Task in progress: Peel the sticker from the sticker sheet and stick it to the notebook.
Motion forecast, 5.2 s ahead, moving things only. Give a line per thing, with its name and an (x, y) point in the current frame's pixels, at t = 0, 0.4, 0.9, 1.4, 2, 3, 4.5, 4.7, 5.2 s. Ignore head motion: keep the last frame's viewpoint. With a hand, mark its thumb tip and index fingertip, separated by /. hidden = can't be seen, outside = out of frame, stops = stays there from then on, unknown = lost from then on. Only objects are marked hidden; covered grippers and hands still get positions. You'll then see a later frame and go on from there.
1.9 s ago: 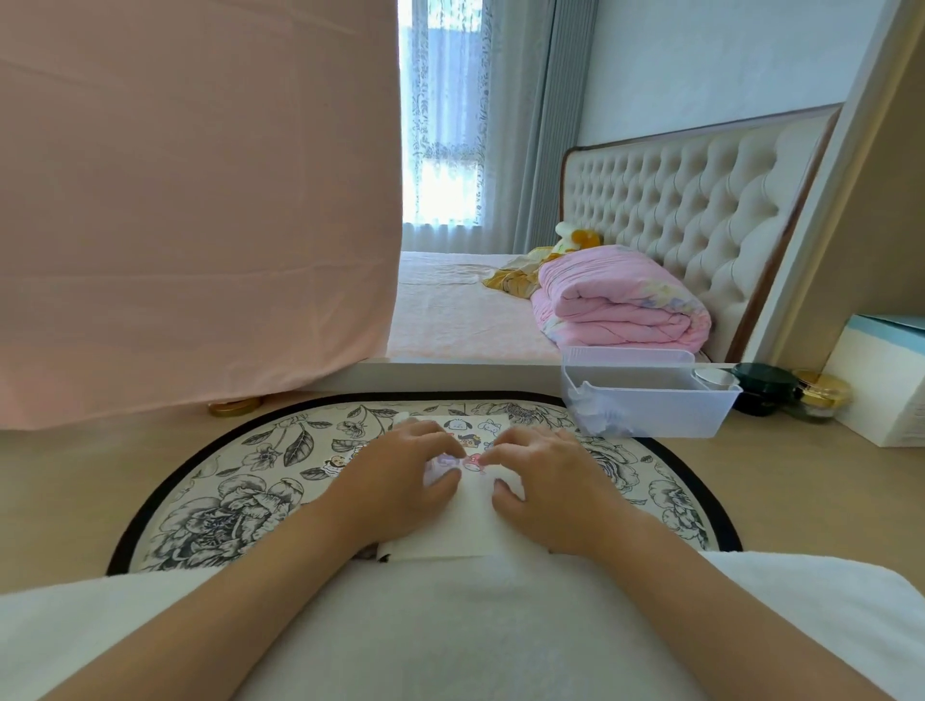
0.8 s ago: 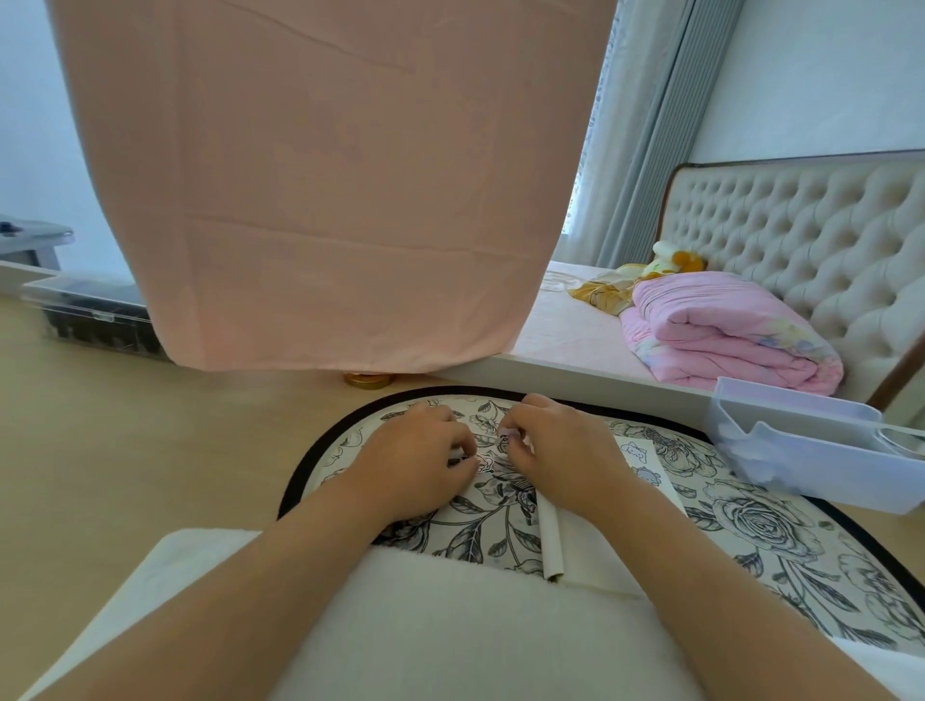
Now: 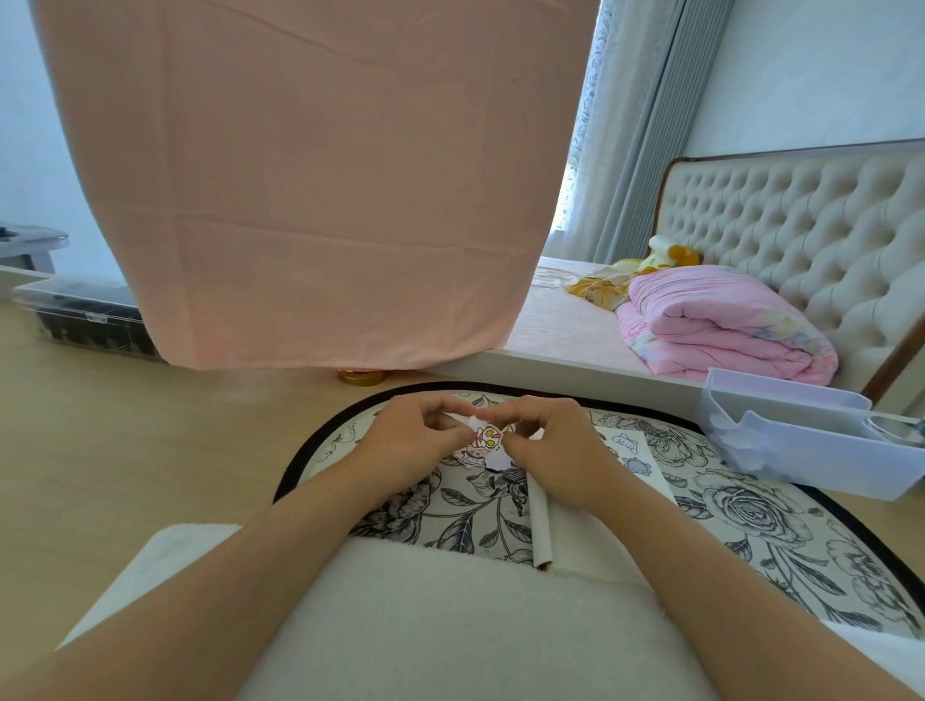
yellow cartoon sticker: (488, 437) (486, 439) (514, 421) (618, 427) (638, 446) (626, 429) (622, 438) stops
left hand: (475, 432)/(478, 412) (471, 435)/(476, 422) (504, 419)/(522, 420) (626, 423)/(626, 426) (638, 433)/(640, 437) (627, 423)/(631, 433) (621, 434)/(627, 447) (623, 446)/(628, 457) (623, 437)/(624, 446)
right hand: (509, 439)/(473, 415) (489, 437)/(490, 429) (512, 418)/(520, 409) (627, 419)/(626, 423) (642, 433)/(637, 437) (641, 419)/(635, 426) (636, 433)/(632, 446) (635, 444)/(633, 458) (640, 435)/(633, 454)

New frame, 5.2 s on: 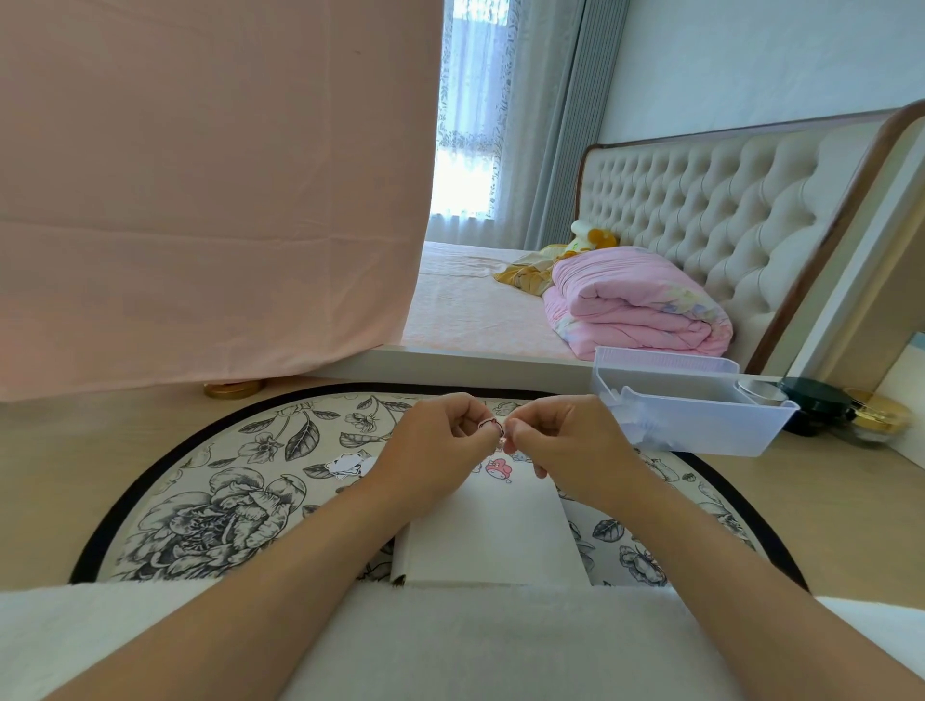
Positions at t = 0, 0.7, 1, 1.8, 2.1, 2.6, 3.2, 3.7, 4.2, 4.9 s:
yellow cartoon sticker: (496, 429) (500, 428) (499, 429) (496, 413) (506, 410) (552, 381) (567, 392) (494, 398) (506, 394) (507, 414)
white sticker backing paper: hidden hidden hidden hidden hidden (572, 372) (635, 373) hidden hidden hidden
left hand: (496, 428)/(496, 437) (493, 415)/(504, 427) (494, 416)/(505, 428) (492, 416)/(497, 427) (499, 410)/(510, 414) (537, 389)/(538, 398) (549, 396)/(555, 409) (483, 409)/(494, 424) (491, 389)/(495, 401) (490, 421)/(492, 432)
right hand: (513, 424)/(505, 444) (506, 411)/(498, 425) (502, 412)/(495, 424) (502, 412)/(495, 412) (512, 403)/(505, 406) (589, 361)/(582, 369) (610, 371)/(601, 363) (499, 418)/(510, 406) (514, 393)/(514, 396) (512, 399)/(516, 402)

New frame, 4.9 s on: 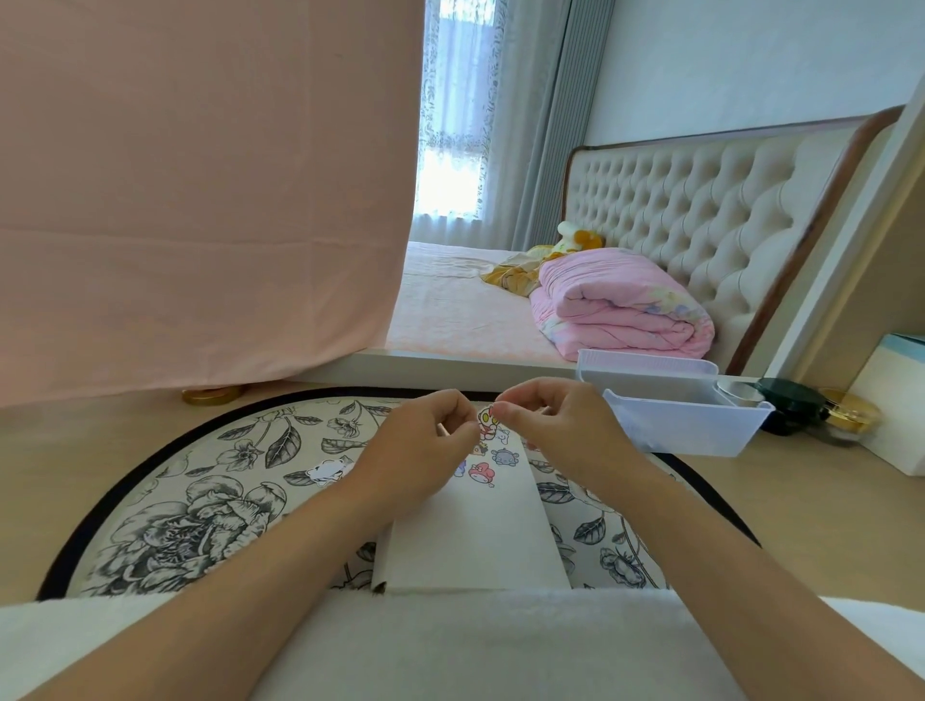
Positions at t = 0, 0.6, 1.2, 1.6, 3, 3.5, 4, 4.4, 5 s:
yellow cartoon sticker: (488, 419) (516, 469) (510, 480) (513, 482) (517, 484) (520, 483) (517, 485) hidden hidden
white cartoon sticker: (357, 472) (357, 472) (357, 472) (357, 472) (357, 472) (357, 472) (357, 472) (357, 472) (338, 472)
left hand: (472, 426)/(474, 437) (494, 471)/(495, 454) (496, 473)/(497, 452) (493, 476)/(519, 487) (498, 497)/(520, 494) (505, 501)/(538, 493) (507, 486)/(515, 479) (337, 450)/(358, 431) (325, 469)/(336, 457)
right hand: (494, 404)/(498, 406) (518, 458)/(524, 465) (507, 464)/(512, 477) (509, 468)/(519, 461) (546, 495)/(509, 474) (547, 502)/(503, 462) (554, 484)/(523, 461) (405, 455)/(383, 438) (338, 460)/(351, 468)

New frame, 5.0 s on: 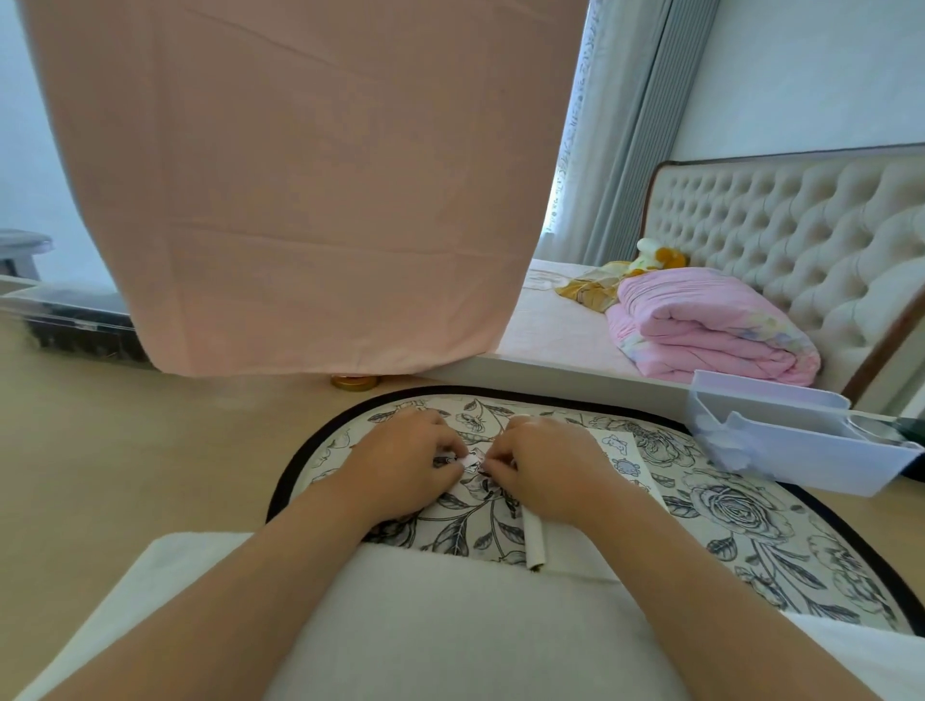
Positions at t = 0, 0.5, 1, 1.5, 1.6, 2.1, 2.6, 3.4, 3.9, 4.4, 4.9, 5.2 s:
white cartoon sticker: (473, 461) (491, 439) (487, 427) (521, 424) (538, 429) (585, 435) (579, 447) stops
left hand: (468, 456)/(474, 447) (484, 424)/(495, 436) (491, 431)/(489, 421) (516, 422)/(514, 426) (532, 432)/(528, 436) (584, 428)/(591, 431) (575, 447)/(585, 455) (569, 440)/(579, 453) (580, 433)/(582, 439) (573, 432)/(582, 431) (576, 435)/(587, 436) (575, 437)/(587, 437)
right hand: (482, 450)/(486, 459) (503, 425)/(497, 429) (498, 429)/(492, 427) (531, 435)/(529, 438) (553, 434)/(549, 438) (597, 436)/(593, 439) (587, 446)/(589, 455) (589, 439)/(595, 453) (585, 435)/(579, 447) (586, 437)/(583, 451) (584, 440)/(579, 454) (587, 442)/(573, 454)

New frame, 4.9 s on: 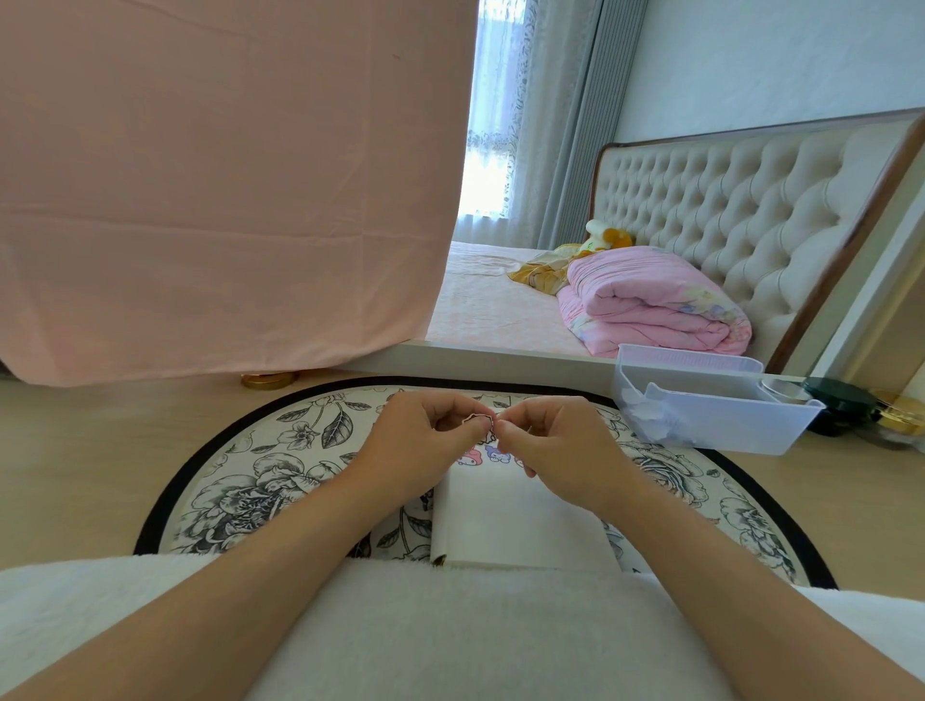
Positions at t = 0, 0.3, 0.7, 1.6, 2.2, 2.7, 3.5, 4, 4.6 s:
white cartoon sticker: (487, 425) (488, 426) (495, 420) (488, 424) (486, 418) (505, 413) (594, 403) (527, 392) (447, 420)
left hand: (486, 419)/(497, 419) (485, 421)/(497, 420) (489, 418)/(491, 419) (480, 421)/(487, 435) (479, 411)/(484, 422) (501, 408)/(506, 413) (577, 405)/(586, 416) (513, 404)/(523, 413) (437, 422)/(449, 435)
right hand: (496, 423)/(490, 438) (499, 424)/(484, 439) (507, 413)/(495, 430) (499, 416)/(486, 429) (493, 408)/(489, 416) (512, 407)/(509, 415) (688, 358)/(681, 357) (523, 426)/(531, 407) (454, 418)/(457, 421)

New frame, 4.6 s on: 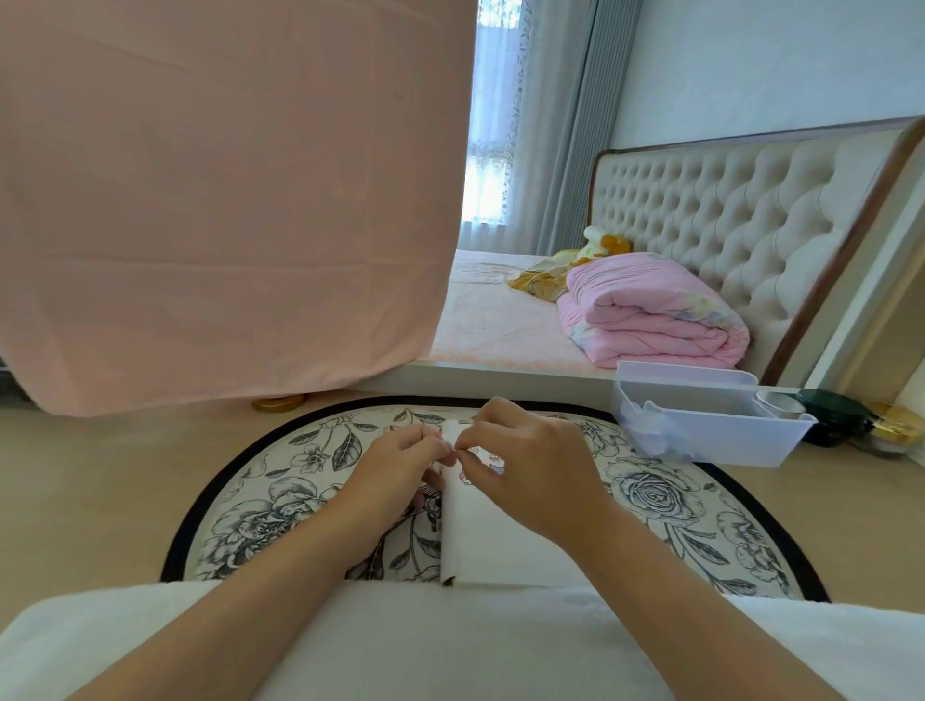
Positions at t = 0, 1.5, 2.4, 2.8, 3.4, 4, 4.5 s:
white cartoon sticker: (452, 445) (511, 418) (474, 500) (474, 510) stops
left hand: (442, 446)/(454, 458) (477, 489)/(486, 425) (460, 535)/(478, 519) (459, 528)/(481, 508) (458, 524)/(470, 521) (466, 529)/(489, 512) (458, 525)/(461, 526)
right hand: (459, 444)/(462, 447) (524, 413)/(523, 423) (469, 489)/(485, 499) (470, 497)/(487, 497) (497, 513)/(459, 490) (503, 521)/(467, 493) (510, 528)/(481, 512)

